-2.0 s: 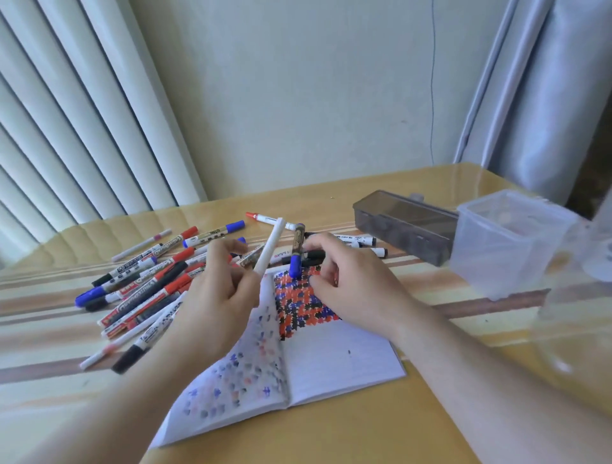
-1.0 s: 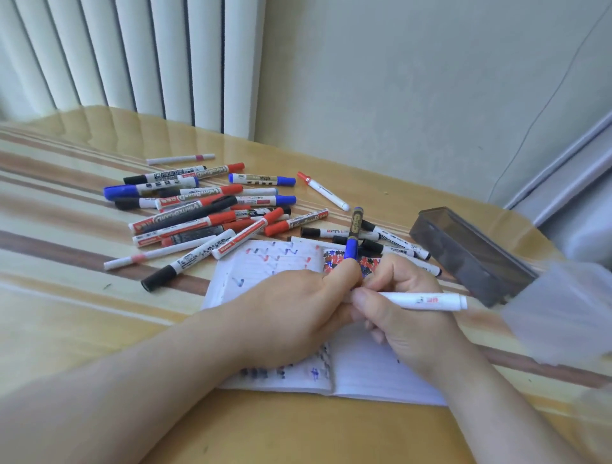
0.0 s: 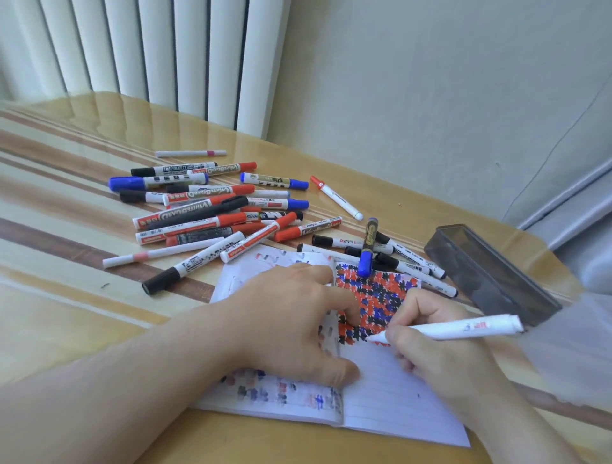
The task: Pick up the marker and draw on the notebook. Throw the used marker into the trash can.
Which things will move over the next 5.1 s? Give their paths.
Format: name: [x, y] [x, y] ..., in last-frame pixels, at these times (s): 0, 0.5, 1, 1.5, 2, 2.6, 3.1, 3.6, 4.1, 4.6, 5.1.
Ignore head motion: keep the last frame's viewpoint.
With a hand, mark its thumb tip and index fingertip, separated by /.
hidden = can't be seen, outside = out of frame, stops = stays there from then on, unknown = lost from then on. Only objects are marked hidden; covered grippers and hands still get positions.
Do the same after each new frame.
slim all-white marker: [446, 331] [434, 337] [433, 336] [455, 335] [440, 316] [398, 298] [379, 332] [369, 340] outside outside hidden
left hand: [360, 370]/[360, 311] [361, 371]/[359, 318] [362, 372]/[359, 317] [337, 283]/[346, 264] [349, 306]/[342, 291] [351, 283]/[354, 289] [381, 380]/[366, 342] [375, 367]/[351, 342] outside outside outside
right hand: [390, 335]/[398, 340] [377, 336]/[396, 344] [378, 337]/[391, 341] [390, 323]/[404, 317] [440, 319]/[396, 301] [468, 294]/[392, 279] [375, 343]/[374, 317] [361, 356]/[369, 333] outside outside outside

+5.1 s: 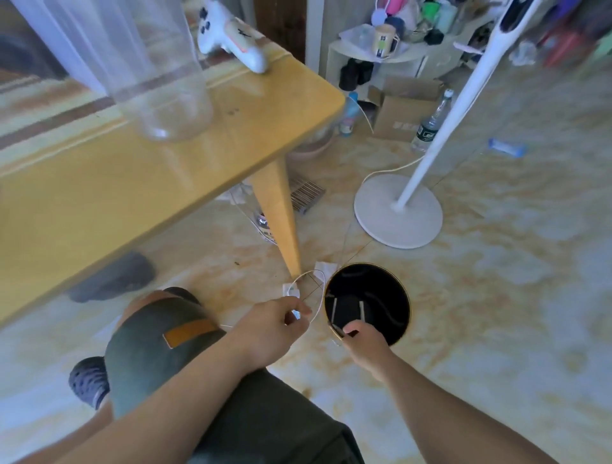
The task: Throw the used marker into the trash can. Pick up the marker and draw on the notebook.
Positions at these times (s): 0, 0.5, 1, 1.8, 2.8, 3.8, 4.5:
left hand: [308, 318]/[315, 314] outside outside outside outside outside outside
right hand: [343, 337]/[342, 333] [6, 255]/outside outside outside outside outside outside

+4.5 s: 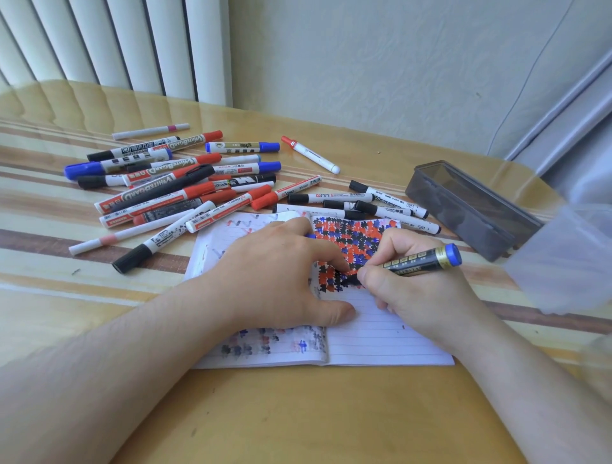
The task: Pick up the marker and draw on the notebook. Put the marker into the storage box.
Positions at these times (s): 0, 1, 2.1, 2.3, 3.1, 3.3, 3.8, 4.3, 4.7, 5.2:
black and gold marker with blue cap: [406, 265] [390, 240] outside outside [577, 248] stops
white marker with black cap: [398, 217] [398, 217] [398, 217] [398, 217] [391, 190] [343, 246] [404, 259] [438, 252] [417, 273] [412, 272]
left hand: [360, 311]/[349, 259] [319, 246]/[324, 228] [343, 254]/[341, 255] [339, 257]/[335, 266] [339, 253]/[335, 231] [328, 232]/[328, 200] [363, 266]/[360, 270] [356, 320]/[346, 259] stops
right hand: [360, 271]/[377, 278] [417, 234]/[373, 226] outside outside [402, 203]/[409, 199] [340, 250]/[339, 238] [352, 248]/[380, 251] [379, 260]/[390, 264] [367, 276]/[383, 282] [364, 278]/[382, 284]

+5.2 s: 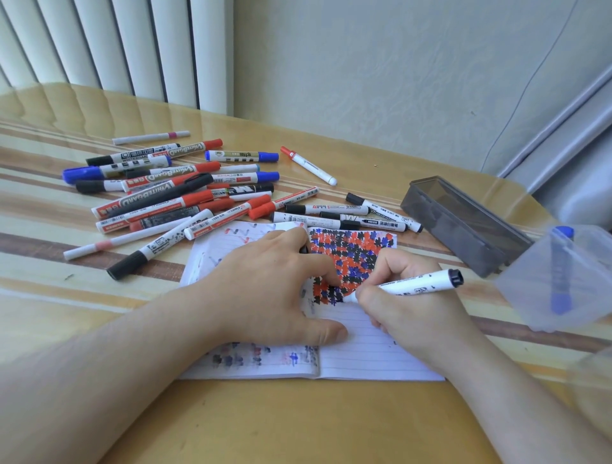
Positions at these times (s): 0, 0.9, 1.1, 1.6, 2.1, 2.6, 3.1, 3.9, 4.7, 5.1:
white marker with black cap: [405, 287] [408, 285] [425, 277] [399, 262] [354, 287] [443, 203] [486, 226] hidden hidden [473, 234]
white whiteboard marker with black cap: [361, 221] [361, 221] [361, 221] [361, 221] [361, 221] [361, 221] [361, 221] [364, 217] [439, 247] [432, 278]
left hand: [349, 333]/[340, 275] [346, 325]/[341, 261] [304, 253]/[313, 228] [317, 270]/[324, 251] [347, 304]/[349, 276] [337, 255]/[329, 202] [328, 281]/[334, 272] [317, 214]/[299, 195] [359, 293]/[349, 245] [351, 336]/[348, 278]
right hand: [358, 292]/[375, 298] [364, 289]/[378, 296] [367, 278]/[390, 277] [403, 259]/[378, 255] [354, 292]/[356, 279] [461, 219]/[472, 219] [442, 221]/[483, 170] [378, 218]/[372, 213] [392, 246]/[403, 242] [370, 285]/[384, 286]

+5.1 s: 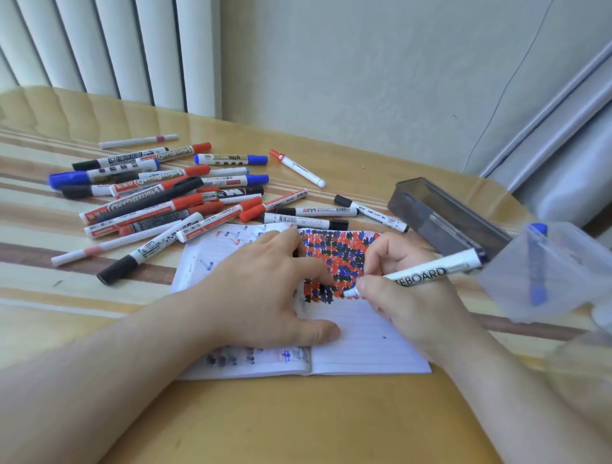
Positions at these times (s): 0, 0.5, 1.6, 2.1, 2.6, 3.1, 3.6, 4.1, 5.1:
white whiteboard marker with black cap: [417, 275] [404, 282] [405, 279] [431, 265] [382, 264] [346, 290] [332, 294] [454, 188] hidden
white marker with black cap: [371, 213] [371, 213] [371, 213] [371, 213] [371, 213] [371, 213] [371, 213] [371, 213] [369, 251]
left hand: [340, 332]/[337, 278] [340, 332]/[335, 275] [339, 333]/[335, 276] [305, 255]/[299, 208] [311, 276]/[319, 226] [356, 332]/[348, 280] [350, 330]/[330, 287] [315, 284]/[330, 281] [321, 232]/[311, 173]
right hand: [357, 283]/[371, 283] [352, 289]/[364, 296] [352, 289]/[367, 297] [375, 271]/[387, 257] [403, 250]/[347, 254] [337, 298]/[354, 290] [319, 301]/[330, 291] [482, 206]/[456, 170] [357, 246]/[327, 236]

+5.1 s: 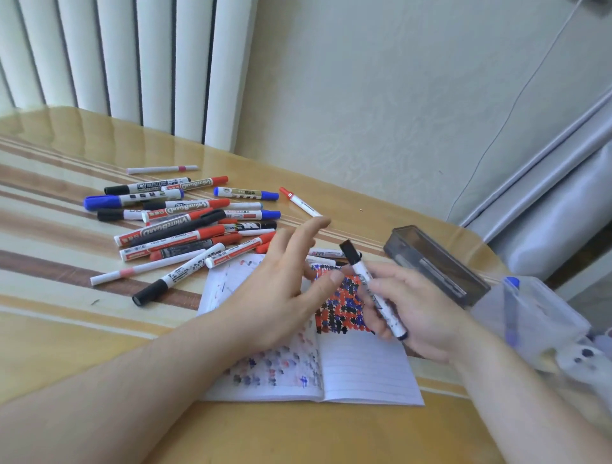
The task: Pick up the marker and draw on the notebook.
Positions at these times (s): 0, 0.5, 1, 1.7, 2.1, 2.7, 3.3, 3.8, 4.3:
white marker with black cap: [374, 290] [366, 300] [402, 307] [410, 322] [402, 322] [402, 321] [423, 314] [397, 307] [369, 314]
left hand: [342, 273]/[334, 222] [343, 293]/[332, 279] [363, 308]/[362, 311] [352, 362]/[351, 313] [352, 362]/[351, 313] [352, 362]/[350, 312] [324, 295]/[333, 271] [328, 307]/[330, 291] [346, 297]/[346, 298]
right hand: [365, 285]/[340, 275] [351, 301]/[361, 296] [359, 300]/[379, 305] [368, 325]/[379, 327] [360, 325]/[378, 332] [360, 324]/[379, 331] [373, 310]/[391, 310] [428, 299]/[367, 291] [365, 319]/[368, 312]

